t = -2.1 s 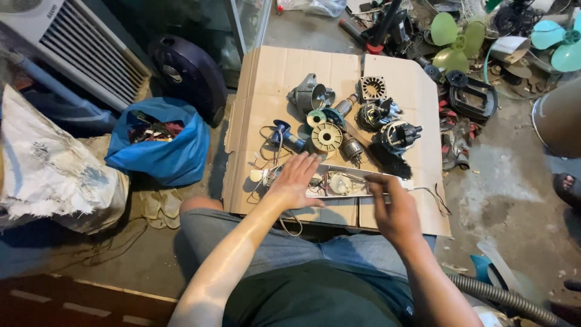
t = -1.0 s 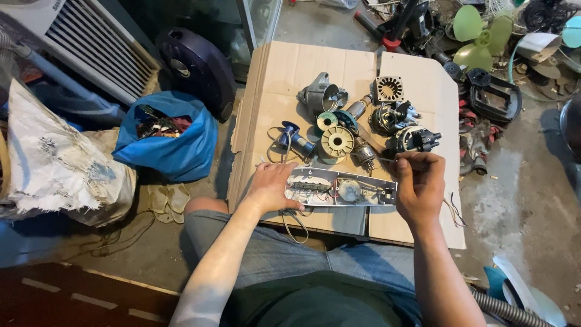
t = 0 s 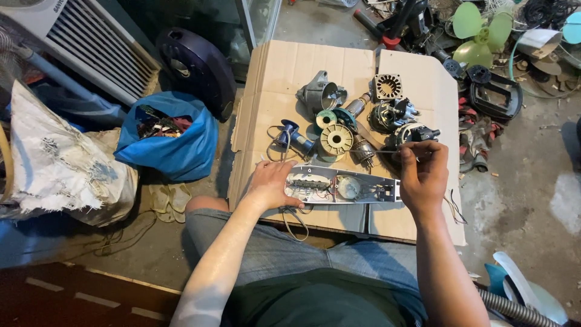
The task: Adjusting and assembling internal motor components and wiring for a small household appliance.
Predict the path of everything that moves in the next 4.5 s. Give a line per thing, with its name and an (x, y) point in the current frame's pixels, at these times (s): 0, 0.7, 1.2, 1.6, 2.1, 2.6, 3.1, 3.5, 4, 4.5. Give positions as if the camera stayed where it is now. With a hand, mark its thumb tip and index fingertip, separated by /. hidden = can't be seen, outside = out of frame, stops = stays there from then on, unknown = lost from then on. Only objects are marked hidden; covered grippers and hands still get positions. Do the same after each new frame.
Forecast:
long thin screwdriver: (398, 152) (397, 151) (393, 163) (377, 173) (378, 173) (378, 175) (380, 175) (380, 176) (388, 188) (379, 184)
left hand: (302, 208)/(295, 161) (302, 208)/(295, 161) (308, 186)/(297, 152) (318, 168)/(316, 155) (316, 171)/(318, 156) (317, 173)/(322, 159) (318, 174)/(323, 162) (318, 174)/(324, 163) (333, 190)/(343, 179) (339, 187)/(351, 178)
right hand: (406, 149)/(417, 145) (405, 149)/(414, 144) (409, 160)/(419, 155) (399, 172)/(409, 167) (406, 176)/(415, 169) (407, 176)/(415, 169) (407, 175)/(416, 170) (405, 178)/(413, 172) (407, 184)/(417, 183) (388, 182)/(396, 179)

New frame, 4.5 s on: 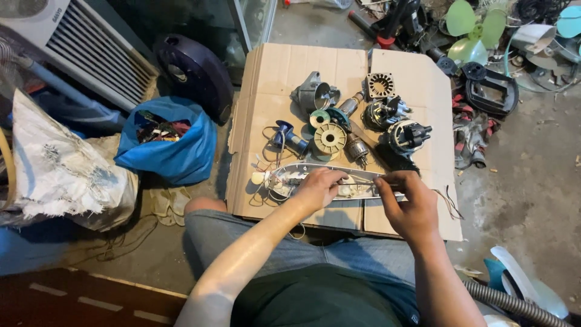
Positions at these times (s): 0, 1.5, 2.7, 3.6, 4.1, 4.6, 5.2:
long thin screwdriver: (372, 183) (365, 195) (351, 194) (345, 191) (350, 192) (338, 191) (342, 193)
left hand: (334, 187)/(346, 178) (333, 189)/(341, 177) (318, 175)/(316, 160) (320, 179)/(318, 161) stops
right hand: (380, 181)/(388, 177) (368, 196)/(371, 195) (364, 201)/(354, 170) (346, 191)/(347, 183) (353, 195)/(354, 192) (332, 211)/(318, 198) (349, 200)/(332, 194)

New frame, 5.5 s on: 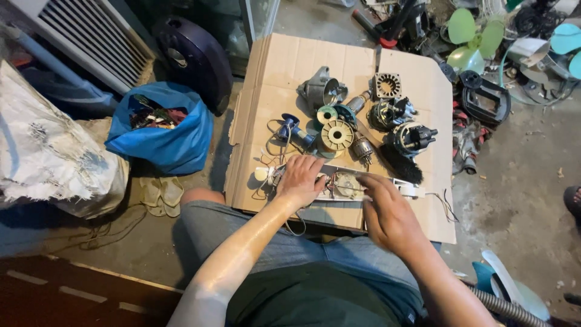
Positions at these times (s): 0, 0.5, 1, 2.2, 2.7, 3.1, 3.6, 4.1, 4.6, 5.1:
right hand: (364, 199)/(357, 180) (351, 195)/(357, 188) (376, 195)/(380, 195) (369, 205)/(350, 207) (364, 201)/(358, 195) (370, 186)/(362, 179) (357, 202)/(357, 202) (374, 202)/(372, 205) (364, 207)/(344, 196) (361, 199)/(368, 196)

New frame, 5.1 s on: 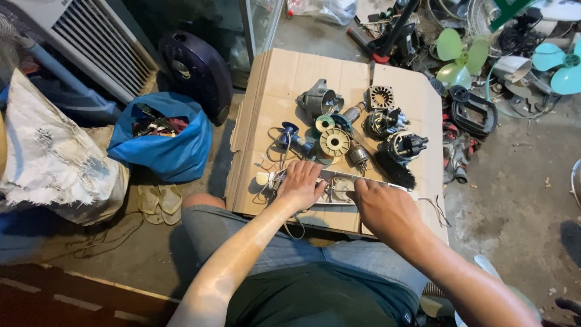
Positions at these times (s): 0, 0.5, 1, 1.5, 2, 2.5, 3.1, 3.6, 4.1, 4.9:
long thin screwdriver: (358, 193) (354, 191) (353, 191) (351, 189) (354, 192) (358, 193) (355, 199) (360, 203) (357, 199) (368, 187)
right hand: (359, 197)/(365, 194) (353, 191)/(363, 192) (355, 195)/(364, 195) (347, 199)/(336, 193) (352, 197)/(329, 180) (373, 202)/(353, 189) (353, 202)/(348, 200) (367, 213)/(363, 202) (355, 197)/(373, 212) (375, 195)/(375, 187)

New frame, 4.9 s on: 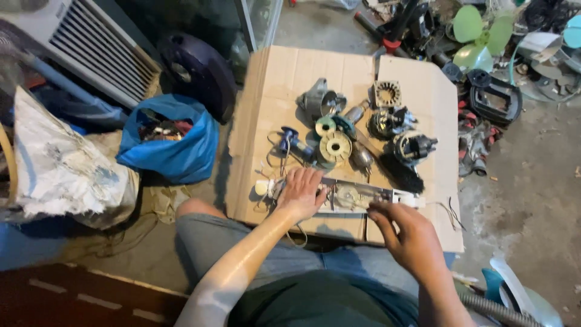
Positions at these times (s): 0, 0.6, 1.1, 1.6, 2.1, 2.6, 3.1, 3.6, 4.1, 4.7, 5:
long thin screwdriver: (367, 209) (356, 201) (359, 202) (357, 204) (353, 210) (367, 203) (375, 198) (375, 194) (373, 191) stops
right hand: (374, 218)/(374, 209) (356, 207)/(354, 200) (356, 211)/(360, 203) (363, 217)/(361, 209) (350, 223)/(361, 215) (377, 207)/(371, 190) (390, 203)/(383, 190) (388, 197)/(382, 188) (386, 194)/(381, 183) (384, 192)/(377, 185) (381, 193)/(375, 183)

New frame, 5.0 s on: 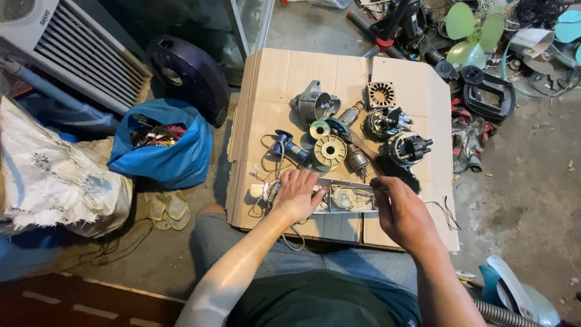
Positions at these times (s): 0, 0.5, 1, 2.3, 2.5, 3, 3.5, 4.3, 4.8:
right hand: (377, 192)/(371, 182) (364, 187)/(345, 183) (359, 191)/(342, 171) (385, 201)/(382, 197) (383, 200)/(379, 196) (380, 200)/(378, 196) (377, 198)/(373, 197) (381, 198)/(376, 196) (383, 199)/(378, 197)

